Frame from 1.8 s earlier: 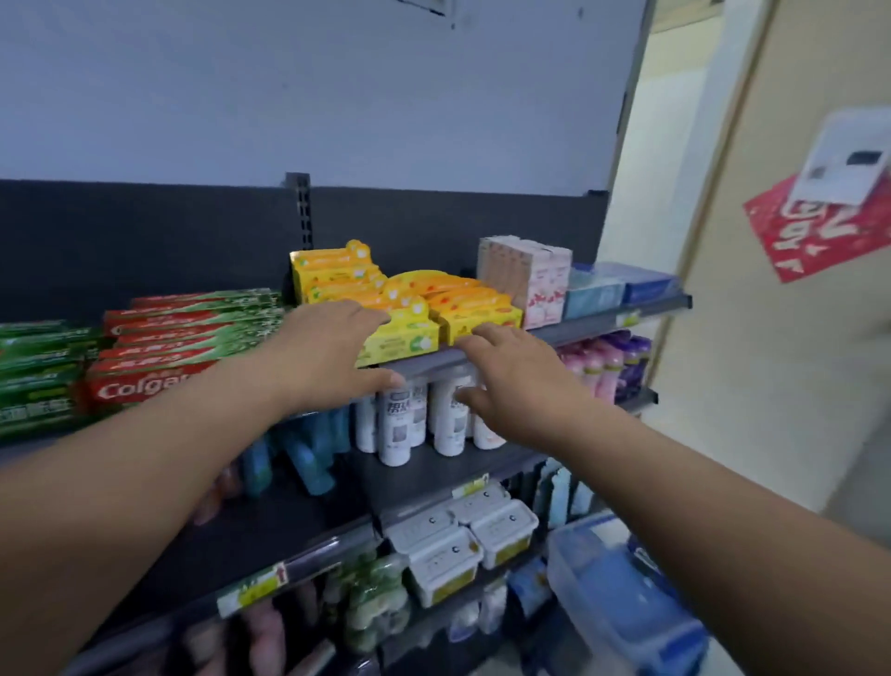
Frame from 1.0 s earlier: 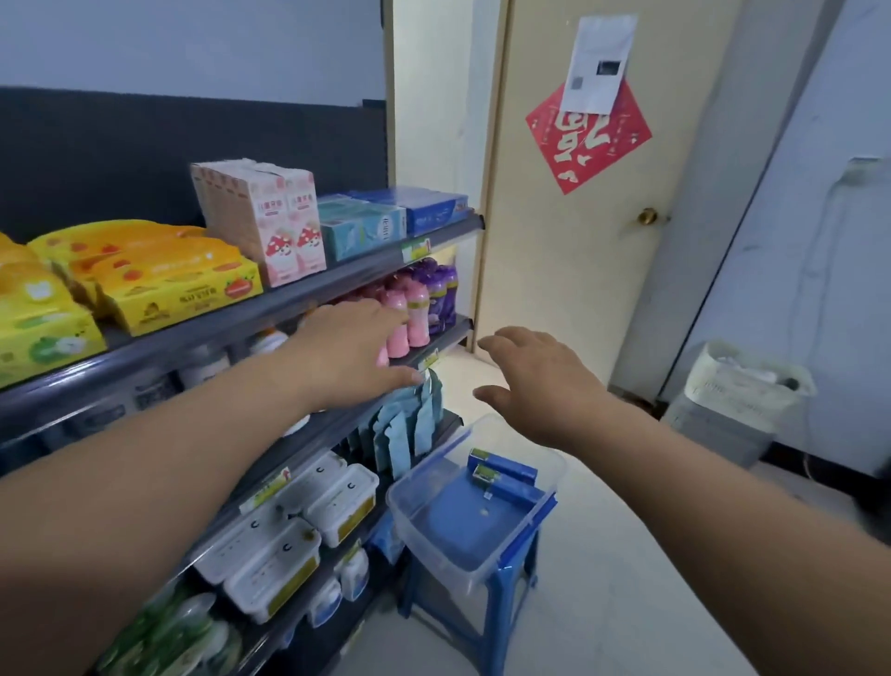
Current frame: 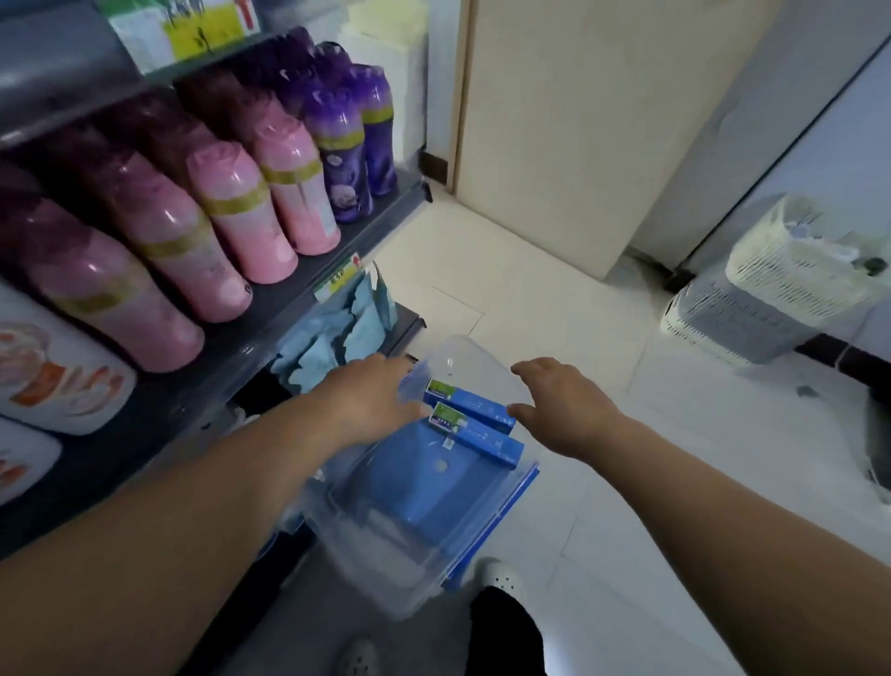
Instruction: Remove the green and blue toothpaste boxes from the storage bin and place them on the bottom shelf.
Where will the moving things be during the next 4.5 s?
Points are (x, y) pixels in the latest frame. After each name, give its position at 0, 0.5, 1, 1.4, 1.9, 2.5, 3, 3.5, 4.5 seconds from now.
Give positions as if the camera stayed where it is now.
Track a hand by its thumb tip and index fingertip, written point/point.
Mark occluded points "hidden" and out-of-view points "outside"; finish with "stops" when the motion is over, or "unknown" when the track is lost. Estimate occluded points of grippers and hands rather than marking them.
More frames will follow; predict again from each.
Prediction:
blue and green toothpaste box: (476, 435) (476, 435) (476, 434) (461, 439) (426, 423) (327, 461) outside hidden hidden
blue and green toothpaste box: (471, 406) (471, 406) (465, 403) (468, 409) (446, 382) (390, 417) outside hidden hidden
left hand: (431, 406)/(409, 372) (465, 408)/(455, 417) (469, 429)/(471, 437) (459, 434)/(456, 421) (421, 387)/(408, 382) (324, 429)/(295, 393) unknown
right hand: (505, 403)/(512, 366) (495, 389)/(495, 372) (462, 403)/(471, 400) (458, 402)/(466, 400) (437, 369)/(440, 348) (347, 370)/(339, 334) unknown

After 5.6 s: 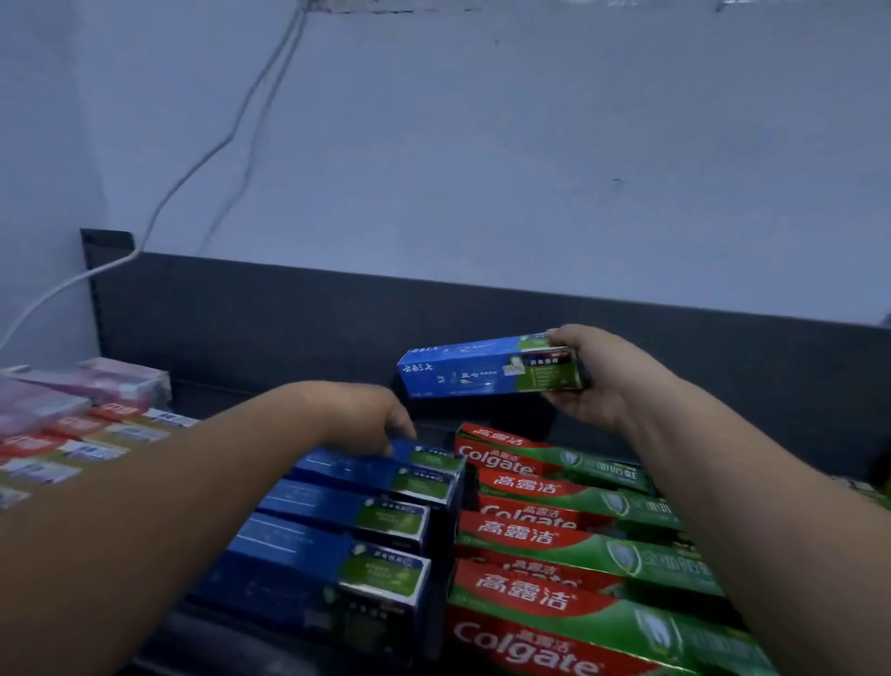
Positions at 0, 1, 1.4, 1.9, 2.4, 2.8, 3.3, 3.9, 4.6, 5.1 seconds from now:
blue and green toothpaste box: (490, 367) (381, 441) (369, 448) (364, 452) (389, 446) stops
red and green Colgate box with shield logo: (554, 459) (554, 459) (554, 459) (554, 459) (554, 459) (554, 459) (527, 447) (588, 495) (610, 508) (610, 508)
left hand: (390, 451)/(418, 435) (311, 454)/(322, 429) (294, 428)/(297, 415) (302, 398)/(314, 456) (395, 462)/(391, 428) (381, 474)/(388, 436) (469, 469)/(457, 429) (540, 494)/(518, 441) (637, 562)/(589, 491) (653, 563)/(618, 488)
right hand: (539, 337)/(537, 347) (410, 444)/(395, 425) (412, 450)/(385, 439) (391, 457)/(384, 436) (430, 494)/(424, 442) (418, 498)/(417, 450) (572, 476)/(568, 457) (645, 528)/(606, 494) (689, 550)/(633, 484) (766, 591)/(677, 518)

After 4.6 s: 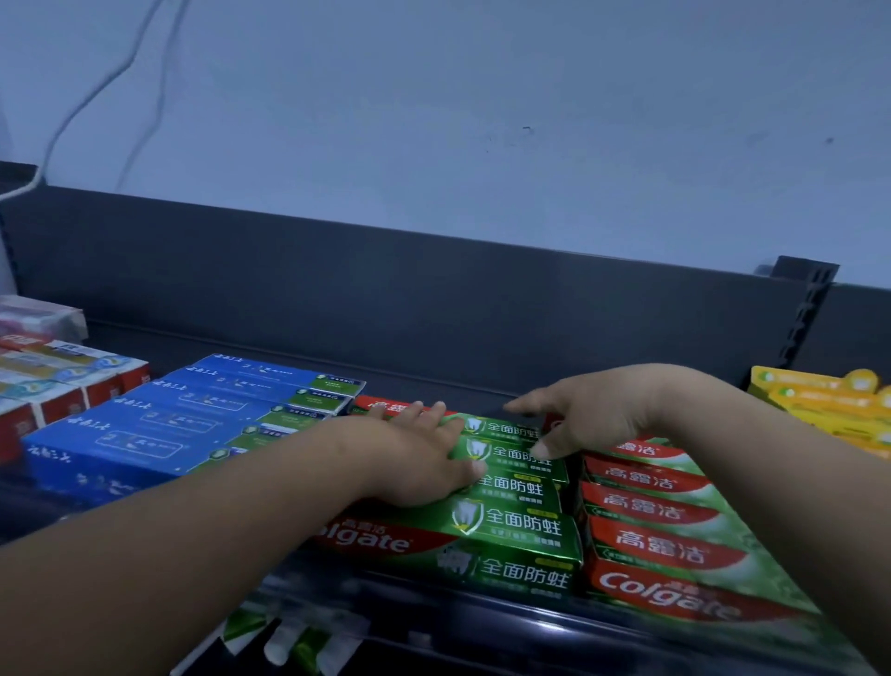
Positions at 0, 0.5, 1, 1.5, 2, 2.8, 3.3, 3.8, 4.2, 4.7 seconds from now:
left hand: (482, 462)/(463, 412) (496, 463)/(487, 408) (494, 465)/(485, 411) (477, 464)/(473, 417) (489, 465)/(471, 412) (487, 470)/(474, 419) (490, 467)/(476, 418) (524, 449)/(501, 401) (620, 423)/(589, 372) (639, 432)/(595, 415)
right hand: (528, 453)/(501, 405) (584, 483)/(533, 431) (554, 470)/(514, 424) (537, 431)/(513, 430) (550, 464)/(517, 422) (545, 439)/(509, 430) (542, 441)/(510, 421) (552, 427)/(529, 389) (666, 465)/(660, 419) (666, 446)/(664, 411)

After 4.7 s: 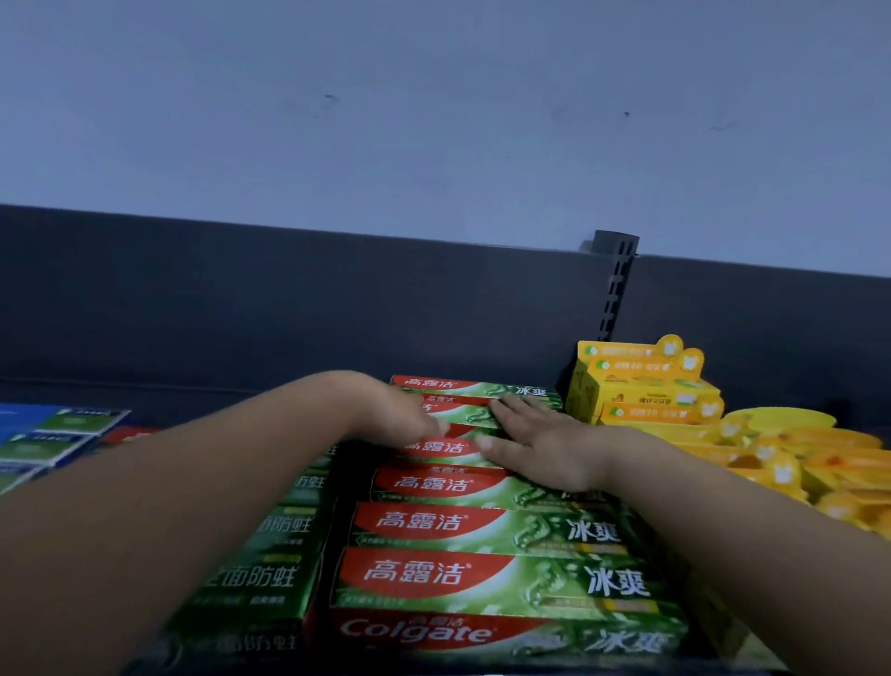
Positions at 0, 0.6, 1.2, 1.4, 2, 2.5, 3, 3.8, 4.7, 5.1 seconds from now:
red and green Colgate icy mint box: (475, 389) (475, 389) (475, 389) (475, 389) (454, 394) (453, 403) (666, 431) stops
left hand: (451, 429)/(423, 412) (413, 433)/(425, 416) (372, 428)/(418, 420) (375, 427)/(418, 419) (417, 404)/(418, 394) (404, 400)/(403, 411) (400, 429)/(401, 447) (420, 470)/(429, 452) (662, 444)/(625, 402) (666, 415)/(625, 386)
right hand: (473, 442)/(489, 399) (491, 445)/(506, 414) (481, 458)/(504, 408) (475, 448)/(505, 395) (476, 407)/(499, 375) (488, 405)/(504, 401) (486, 439)/(511, 404) (545, 465)/(542, 415) (782, 526)/(729, 466) (782, 441)/(738, 404)

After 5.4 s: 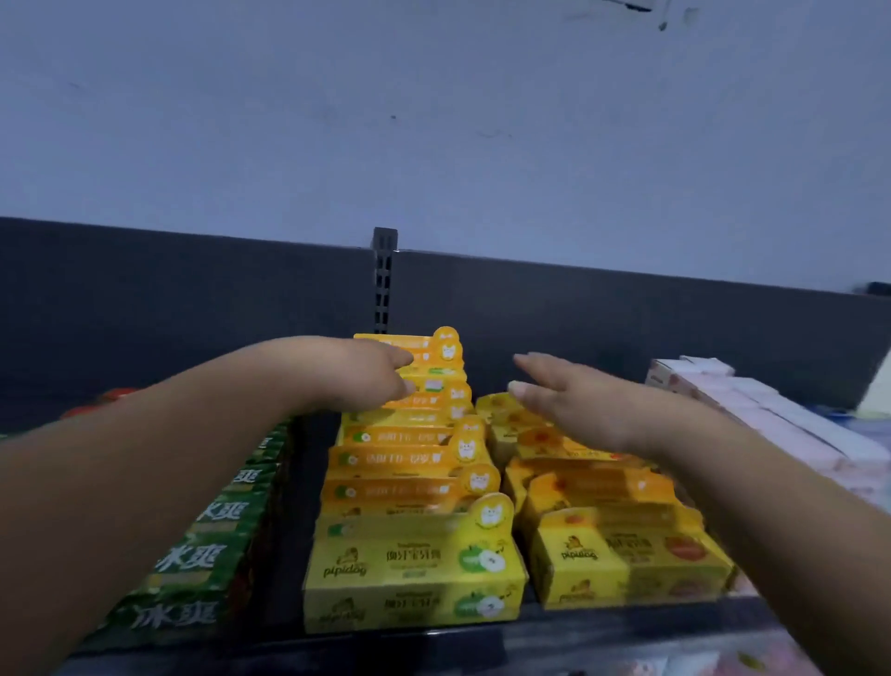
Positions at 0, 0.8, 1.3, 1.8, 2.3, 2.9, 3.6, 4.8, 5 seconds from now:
left hand: (417, 380)/(415, 348) (514, 401)/(520, 381) (495, 399)/(495, 390) (476, 386)/(477, 370) (500, 403)/(499, 388) (524, 447)/(533, 462) (500, 406)/(512, 414) (513, 426)/(507, 431) (490, 417)/(495, 432)
right hand: (504, 384)/(507, 352) (611, 419)/(594, 398) (581, 429)/(565, 424) (564, 410)/(547, 413) (560, 400)/(545, 391) (605, 521)/(604, 521) (579, 474)/(555, 472) (560, 461)/(544, 459) (560, 458)/(545, 456)

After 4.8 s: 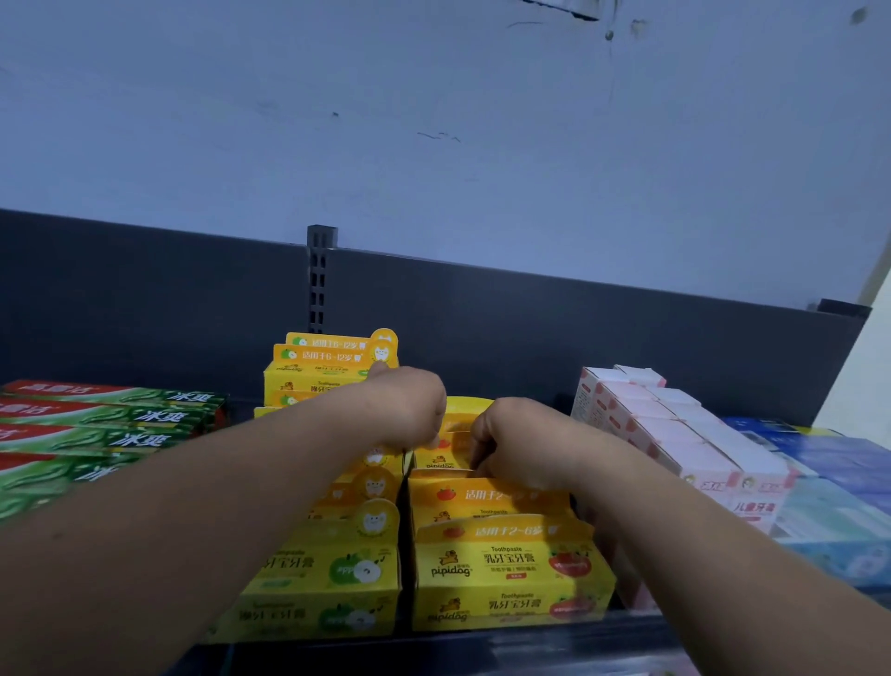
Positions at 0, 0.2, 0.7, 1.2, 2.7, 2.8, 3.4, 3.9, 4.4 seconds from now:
left hand: (435, 432)/(429, 437) (412, 422)/(413, 437) (492, 383)/(496, 360) (626, 345)/(604, 330) (649, 338)/(610, 329) (673, 334)/(622, 311) (832, 493)/(747, 337) outside outside
right hand: (472, 469)/(458, 467) (473, 466)/(459, 464) (525, 358)/(505, 361) (696, 362)/(691, 359) (676, 343)/(670, 382) (701, 334)/(694, 365) outside outside outside

